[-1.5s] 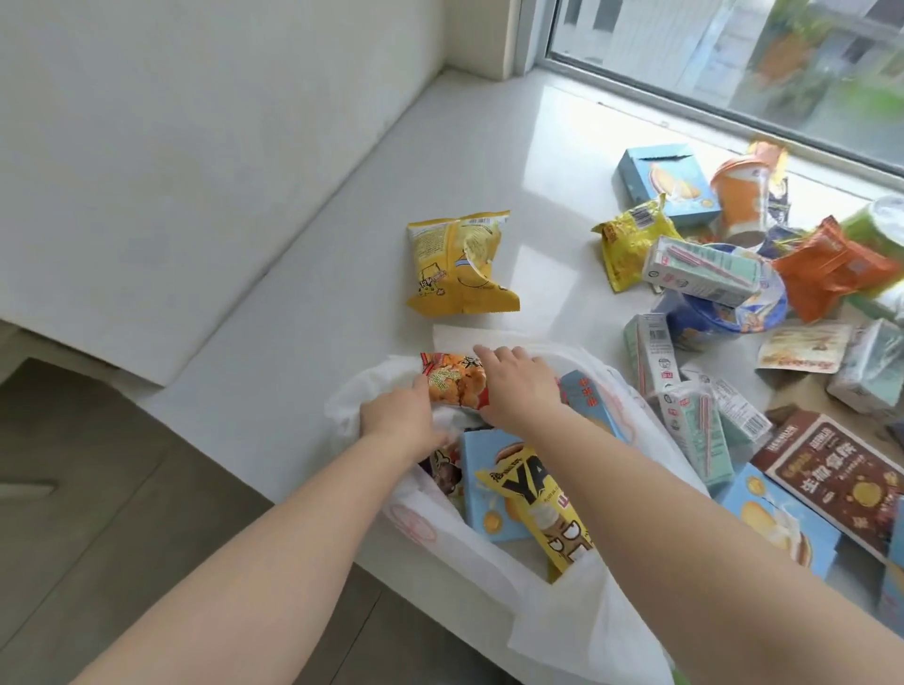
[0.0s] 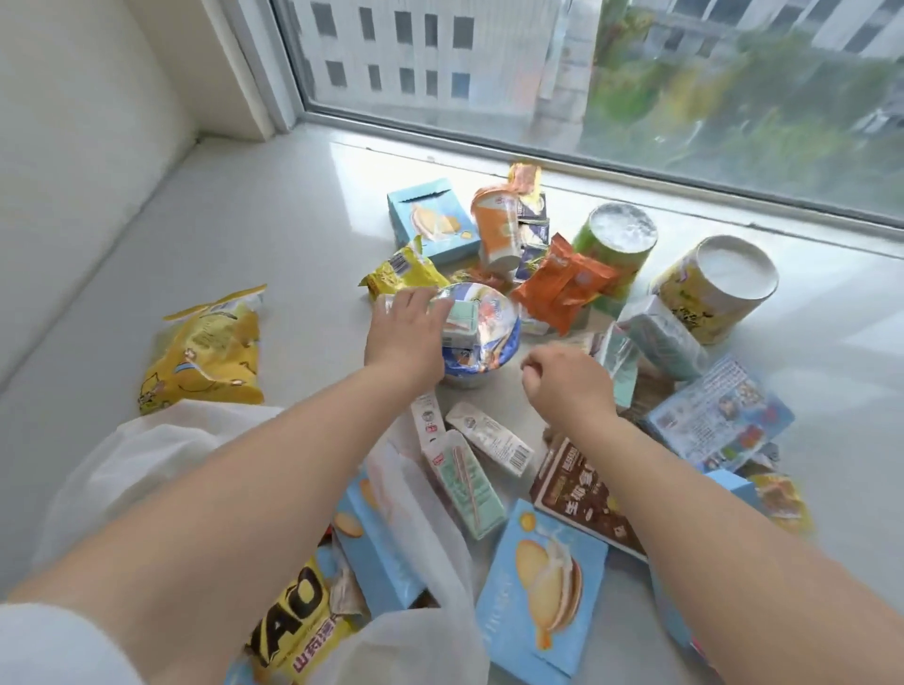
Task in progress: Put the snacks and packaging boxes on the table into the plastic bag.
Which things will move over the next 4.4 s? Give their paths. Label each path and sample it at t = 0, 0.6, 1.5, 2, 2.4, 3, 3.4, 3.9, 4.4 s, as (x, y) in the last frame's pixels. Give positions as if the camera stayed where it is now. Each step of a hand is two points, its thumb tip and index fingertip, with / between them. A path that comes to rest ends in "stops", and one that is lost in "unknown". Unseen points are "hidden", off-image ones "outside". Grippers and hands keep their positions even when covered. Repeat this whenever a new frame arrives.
green and white drink carton: (449, 319) (385, 265) (423, 282) (457, 278) (460, 277) (462, 277) (459, 282) (456, 276) (419, 233)
small yellow snack bag: (403, 271) (403, 271) (403, 271) (472, 296) (476, 300) (476, 305) (473, 310) (475, 306) (403, 182)
blue instant noodle bowl: (477, 335) (468, 331) (452, 350) stops
bunch of navy, red and yellow sachets: hidden (469, 265) (463, 297) (527, 272) (529, 291) (521, 297) (564, 293) (552, 268) (556, 281)
left hand: (432, 343)/(445, 290) (398, 236)/(391, 265) (444, 266)/(417, 272) (469, 264)/(435, 265) (472, 267)/(434, 263) (473, 269)/(436, 261) (470, 273)/(437, 262) (472, 267)/(454, 267) (432, 241)/(403, 222)
right hand: (531, 357)/(526, 361) (475, 271)/(484, 292) (458, 314)/(471, 290) (523, 270)/(543, 266) (521, 296)/(576, 281) (525, 299)/(544, 294) (578, 292)/(583, 285) (563, 271)/(568, 273) (546, 284)/(561, 292)

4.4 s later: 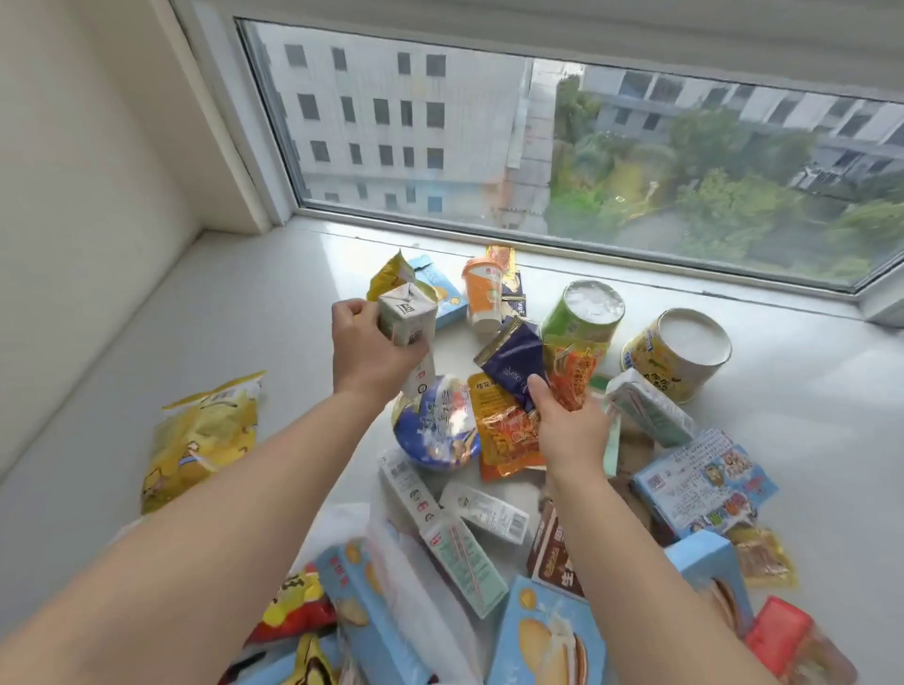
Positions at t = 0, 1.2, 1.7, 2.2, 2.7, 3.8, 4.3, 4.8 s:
green and white drink carton: (410, 332) (274, 641) (215, 674) stops
small yellow snack bag: (393, 280) (236, 577) (206, 610) (222, 589) stops
bunch of navy, red and yellow sachets: (534, 370) (300, 659) outside stops
orange snack bag: (508, 441) (508, 441) (508, 441) (508, 441) (508, 441) (508, 441) (508, 441) (502, 423)
light blue cookie box: (710, 579) (710, 579) (710, 579) (710, 579) (708, 626) outside stops
yellow-orange snack sachets: (760, 556) (760, 556) (760, 556) (760, 556) (767, 561) (661, 593) (667, 568) (596, 415)
left hand: (421, 338)/(395, 322) (283, 639)/(241, 588) (335, 655)/(306, 594) (652, 660)/(628, 599) (732, 567)/(709, 527) (679, 650)/(682, 645) (560, 489)/(552, 475) (569, 446)/(526, 423)
right hand: (525, 375)/(539, 378) (285, 674)/(301, 612) outside/(416, 683) (715, 684)/(695, 658) (786, 589)/(768, 562) (684, 612)/(680, 559) (670, 576)/(683, 597) (587, 427)/(592, 428)

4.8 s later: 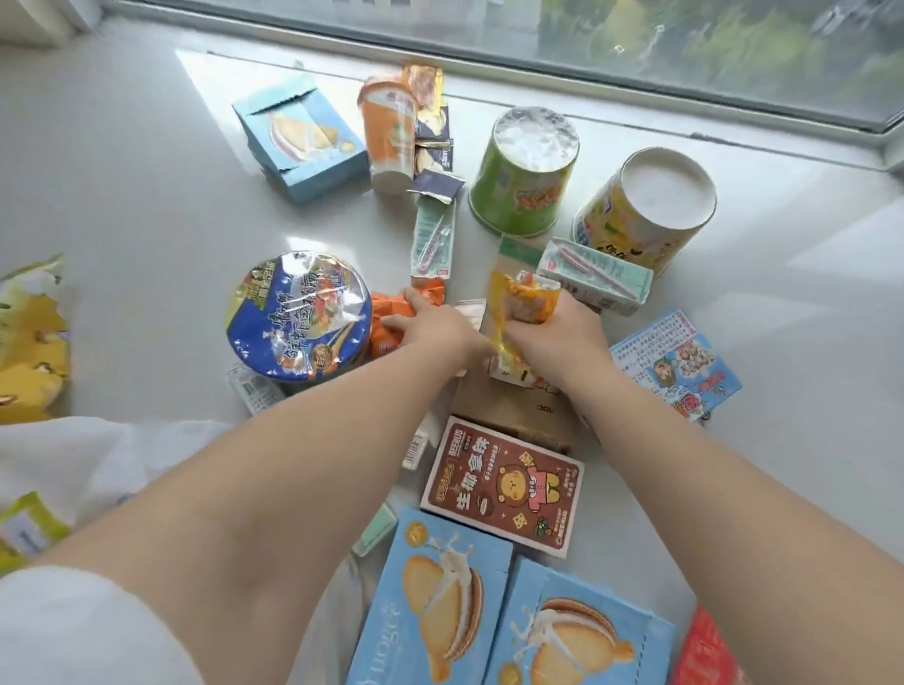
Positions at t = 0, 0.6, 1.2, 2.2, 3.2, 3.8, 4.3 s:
orange snack bag: (403, 316) (408, 309) (303, 226) (329, 272) outside (54, 598) (59, 625)
white snack sachet: (470, 314) (467, 322) (336, 234) (348, 272) hidden (104, 631) (138, 646)
yellow-orange snack sachets: (521, 304) (506, 291) (421, 191) (425, 249) (93, 636) (160, 595) (233, 601)
left hand: (489, 344)/(440, 315) (456, 350)/(445, 333) (325, 252)/(323, 248) (347, 304)/(345, 302) outside (77, 662)/(115, 571) (191, 666)/(183, 553)
right hand: (502, 321)/(515, 321) (490, 304)/(499, 299) (416, 197)/(432, 213) (418, 270)/(442, 258) outside/(110, 636) (195, 603)/(198, 524) (227, 671)/(242, 525)

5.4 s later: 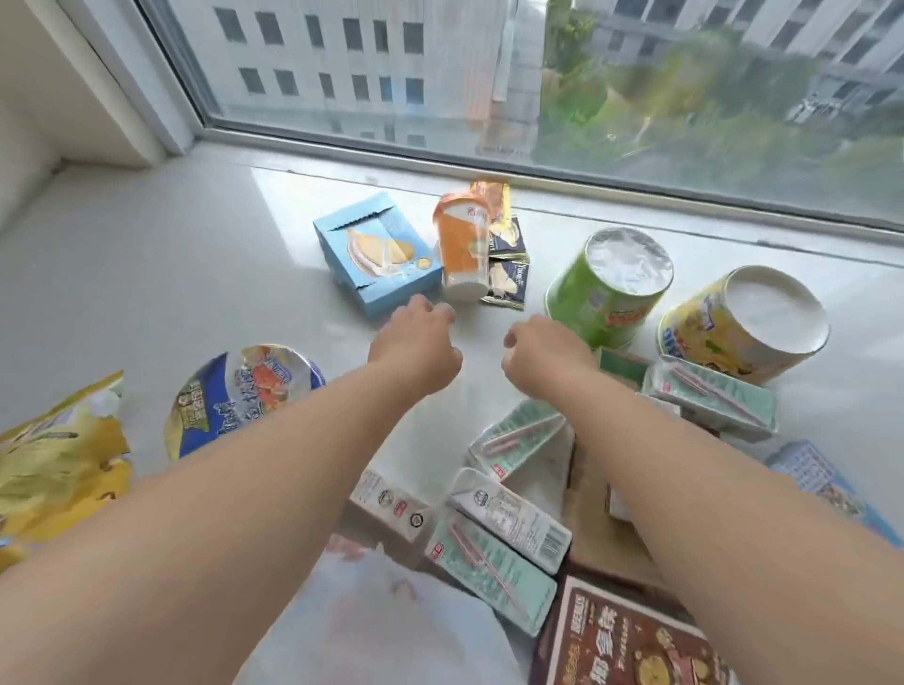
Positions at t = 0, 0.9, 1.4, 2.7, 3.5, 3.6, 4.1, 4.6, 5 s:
light blue cookie box with torn flap: (377, 253) (375, 253) (363, 294) (384, 362) (430, 405) (430, 404) (474, 395) outside outside
bunch of navy and orange sachets: (503, 247) (502, 255) (497, 285) (499, 347) (505, 411) (503, 412) (565, 426) outside outside
green and white drink carton: (517, 436) (517, 436) (517, 436) (517, 436) (510, 434) (510, 432) (563, 476) outside outside
left hand: (450, 337)/(449, 308) (426, 248)/(391, 205) (413, 305)/(385, 254) (441, 382)/(413, 328) (435, 392)/(385, 399) (435, 378)/(398, 399) (459, 337)/(426, 359) unknown
right hand: (513, 346)/(508, 338) (485, 305)/(485, 236) (489, 334)/(498, 313) (481, 348)/(511, 341) (485, 409)/(518, 421) (483, 410)/(506, 422) (526, 419)/(518, 407) outside outside

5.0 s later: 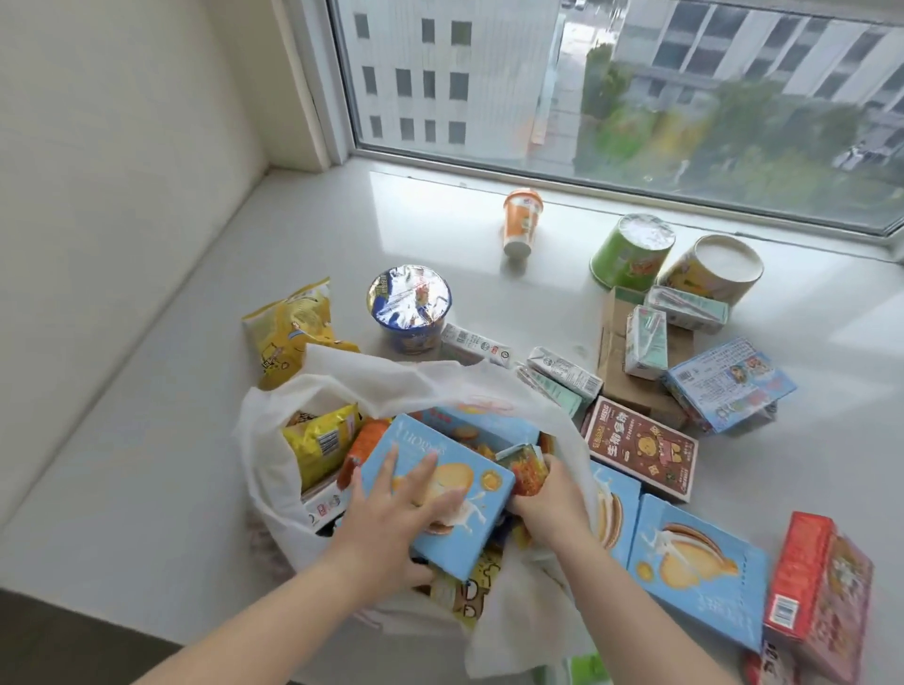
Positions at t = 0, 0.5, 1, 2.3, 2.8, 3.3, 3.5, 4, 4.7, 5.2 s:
white plastic bag: (417, 501) (417, 501) (409, 470) stops
light blue cookie box: (696, 568) (696, 568) (696, 568) (696, 568) (696, 568) (703, 561) (704, 564) (769, 644) (758, 640) (750, 635)
pink and red bunny box: (819, 593) (819, 593) (819, 593) (819, 593) (819, 593) (839, 596) (823, 602) outside outside outside
light blue cookie box with torn flap: (435, 491) (354, 420) (353, 417) (363, 425) stops
bunch of navy and orange sachets: (520, 469) (457, 476) (487, 494) stops
green and white drink carton: (517, 455) (452, 480) (462, 480) stops
green and white gum bottle: (585, 669) (585, 669) (585, 669) (622, 656) (667, 579) (670, 550) (665, 556) (726, 572) (737, 613) (729, 619)
small red and white candy tin: (774, 665) (774, 665) (774, 665) (786, 677) outside (875, 579) (858, 579) (832, 587) outside outside
left hand: (442, 586)/(456, 495) (396, 482)/(403, 417) (423, 488)/(425, 436) outside/(630, 660) (703, 559)/(694, 577) (742, 531)/(654, 533) (738, 541)/(653, 535) (769, 567)/(764, 573) (807, 614)/(750, 590) (794, 623)/(746, 601)
right hand: (499, 492)/(523, 465) (466, 483)/(504, 471) (580, 542)/(562, 494) (756, 671)/(770, 681) (870, 617)/(874, 628) (841, 550)/(824, 553) (832, 564)/(815, 557) (799, 578)/(796, 560) outside outside

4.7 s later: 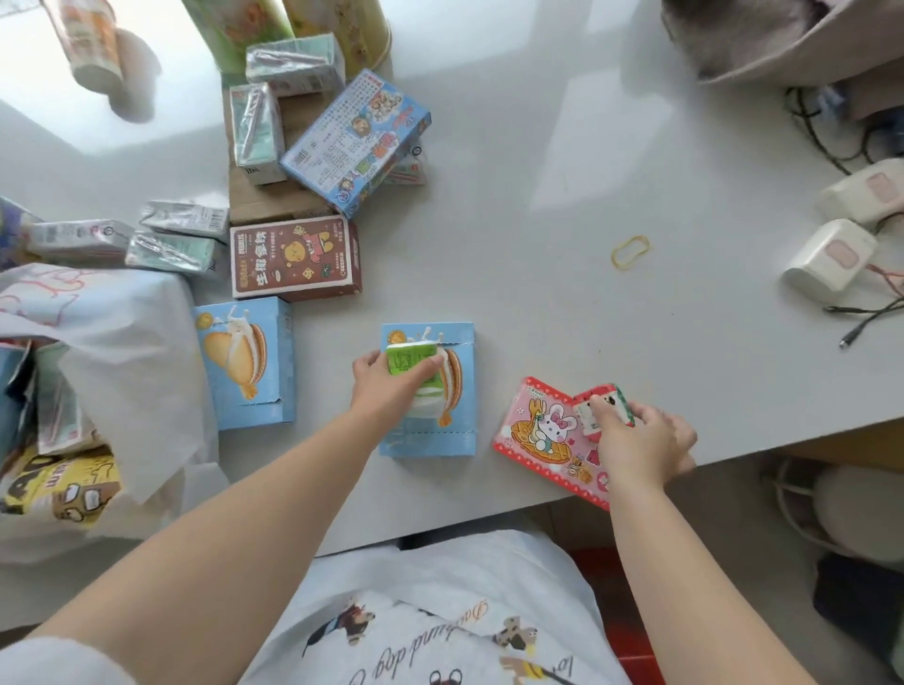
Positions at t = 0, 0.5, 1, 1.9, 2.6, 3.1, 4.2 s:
light blue cookie box: (429, 390) (418, 390) (425, 389) (428, 330) (406, 368) outside outside
pink and red bunny box: (558, 441) (532, 413) (526, 461) (536, 350) (494, 388) (132, 376) (68, 395)
green and white gum bottle: (415, 376) (404, 387) (409, 403) (398, 350) (393, 383) outside outside
small red and white candy tin: (605, 410) (560, 409) (523, 452) (542, 337) (493, 370) (121, 352) (61, 341)
left hand: (438, 353)/(413, 351) (427, 366)/(401, 366) (434, 380)/(413, 385) (420, 338)/(415, 349) (413, 369)/(410, 374) outside outside
right hand: (600, 396)/(620, 408) (555, 395)/(588, 407) (516, 442)/(541, 448) (534, 334)/(547, 333) (481, 366)/(495, 369) (99, 359)/(113, 339) (25, 362)/(91, 342)

